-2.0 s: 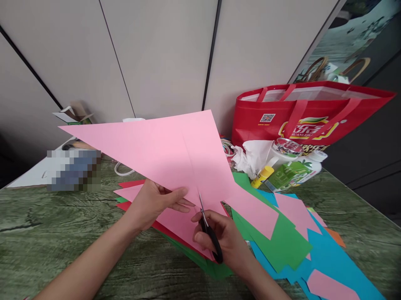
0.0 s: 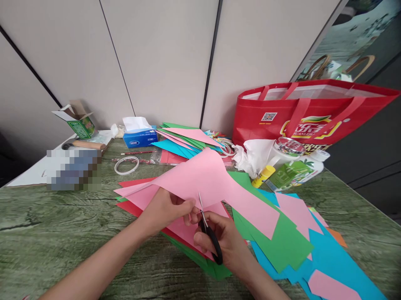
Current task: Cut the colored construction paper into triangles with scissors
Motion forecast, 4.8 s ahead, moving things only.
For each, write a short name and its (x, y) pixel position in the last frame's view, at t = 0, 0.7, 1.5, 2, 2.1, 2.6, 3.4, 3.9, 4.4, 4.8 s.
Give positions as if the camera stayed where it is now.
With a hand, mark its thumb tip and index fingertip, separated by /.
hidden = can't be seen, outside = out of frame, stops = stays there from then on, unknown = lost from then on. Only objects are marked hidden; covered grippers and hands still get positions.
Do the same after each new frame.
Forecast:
large pink paper sheet: (189, 178) (190, 177) (190, 171) (190, 171) (190, 171) (190, 171) (189, 165) (187, 165) (188, 167) (189, 168)
left hand: (197, 203)/(199, 210) (199, 202)/(200, 210) (200, 202)/(198, 219) (199, 202)/(197, 219) (199, 202)/(198, 218) (200, 202)/(199, 218) (195, 199)/(194, 216) (197, 200)/(196, 221) stops
right hand: (193, 245)/(193, 230) (189, 238)/(194, 229) (191, 244)/(195, 228) (190, 243)/(197, 231) (189, 242)/(197, 231) (190, 240)/(199, 232) (195, 238)/(195, 226) (192, 235)/(197, 227) (191, 235)/(205, 239) (191, 235)/(197, 228)

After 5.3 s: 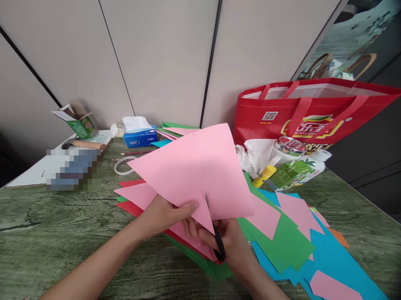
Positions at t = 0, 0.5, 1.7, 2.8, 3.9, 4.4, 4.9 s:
large pink paper sheet: (193, 172) (193, 172) (150, 151) (165, 164) stops
black-handled scissors: (215, 230) (215, 230) (207, 227) (216, 229) stops
left hand: (200, 206)/(200, 228) (199, 206)/(200, 228) (187, 188)/(185, 213) (196, 200)/(195, 209) (198, 203)/(198, 231) (198, 204)/(198, 233) (198, 204)/(195, 232)
right hand: (193, 236)/(200, 227) (190, 237)/(199, 224) (192, 239)/(200, 228) (193, 238)/(196, 215) (193, 240)/(198, 221) (193, 239)/(199, 227) (194, 235)/(201, 228)

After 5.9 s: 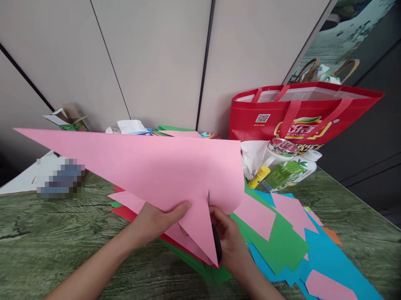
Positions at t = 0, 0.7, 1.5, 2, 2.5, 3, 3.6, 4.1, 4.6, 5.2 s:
large pink paper sheet: (166, 173) (167, 174) (167, 173) (171, 174) (166, 184) (172, 188) (172, 190) (170, 191) (163, 189) (162, 185)
black-handled scissors: (215, 232) (215, 232) (216, 232) (215, 232) (207, 244) (212, 240) (211, 241) (205, 234) (198, 229) (285, 269)
left hand: (187, 200)/(188, 189) (187, 200)/(186, 188) (188, 200)/(188, 190) (186, 204)/(187, 201) (176, 205)/(170, 183) (179, 211)/(175, 197) (182, 216)/(180, 213) (179, 215)/(175, 229) (170, 207)/(168, 211) (168, 204)/(165, 208)
right hand: (188, 243)/(195, 219) (188, 242)/(196, 223) (191, 239)/(196, 222) (189, 239)/(194, 222) (185, 246)/(186, 226) (190, 242)/(192, 224) (191, 241)/(191, 224) (185, 235)/(187, 223) (176, 237)/(176, 223) (267, 263)/(276, 247)

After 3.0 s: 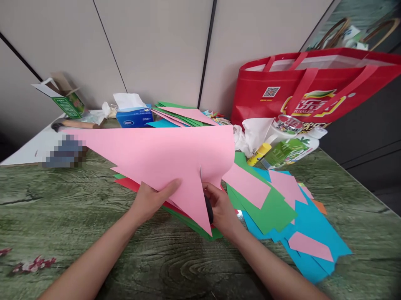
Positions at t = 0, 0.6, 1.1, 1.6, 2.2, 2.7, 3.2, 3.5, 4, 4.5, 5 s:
large pink paper sheet: (170, 160) (171, 162) (169, 162) (162, 161) (161, 156) (159, 158) (154, 156) (155, 163) (160, 167) stops
black-handled scissors: (207, 203) (207, 204) (202, 199) (195, 194) (270, 228) (266, 228) (268, 225) (266, 225) (268, 225) (269, 226) (255, 225)
pile of pink, green and blue paper scraps: (276, 207) (276, 207) (276, 207) (276, 207) (276, 207) (276, 207) (276, 207) (276, 207) (276, 207) (276, 207) (268, 204)
left hand: (177, 181)/(174, 169) (180, 184)/(178, 182) (178, 183)/(174, 196) (169, 177)/(167, 181) (167, 173)/(164, 177) (161, 173)/(162, 168) (155, 166)/(157, 159) (156, 171)/(159, 163) (158, 173)/(162, 165) (158, 176)/(160, 172) (163, 176)/(164, 166)
right hand: (188, 205)/(189, 191) (188, 204)/(189, 191) (183, 199)/(185, 190) (175, 200)/(174, 190) (255, 224)/(265, 212) (259, 226)/(268, 213) (256, 225)/(267, 209) (256, 223)/(266, 209) (255, 223)/(266, 209) (257, 225)/(266, 211) (252, 226)/(253, 212)

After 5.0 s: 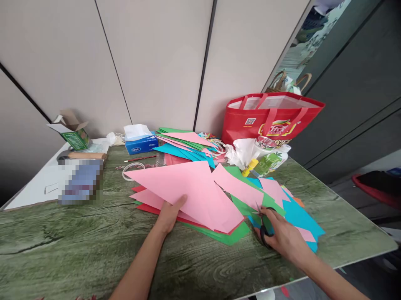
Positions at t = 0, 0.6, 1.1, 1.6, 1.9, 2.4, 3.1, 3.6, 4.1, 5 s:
large pink paper sheet: (180, 186) (180, 186) (184, 185) (167, 176) (168, 176) (169, 174) (171, 179) (182, 186) (183, 179) (184, 188)
black-handled scissors: (263, 225) (265, 224) (268, 223) (229, 209) (209, 217) (205, 208) (203, 200) (215, 210) (216, 204) (217, 213)
pile of pink, green and blue paper scraps: (268, 206) (271, 213) (273, 220) (273, 213) stops
left hand: (185, 195)/(182, 186) (182, 191)/(176, 183) (184, 192)/(178, 182) (175, 186)/(170, 177) (178, 188)/(177, 184) (176, 187)/(171, 179) (177, 190)/(171, 185) (190, 197)/(187, 193) (192, 195)/(189, 199) (194, 201)/(193, 205)

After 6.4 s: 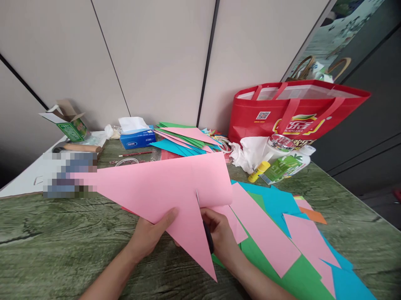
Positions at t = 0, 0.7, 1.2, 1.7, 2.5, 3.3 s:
large pink paper sheet: (170, 193) (170, 193) (173, 198) (173, 198) (177, 201) (176, 201)
left hand: (176, 210)/(176, 210) (169, 201)/(166, 190) (172, 205)/(170, 199) (171, 206)/(170, 198) (174, 209)/(175, 205) (175, 209)/(176, 206)
right hand: (185, 235)/(188, 218) (185, 232)/(188, 217) (188, 231)/(189, 211) (187, 230)/(189, 215) (187, 227)/(191, 210) (188, 229)/(192, 214)

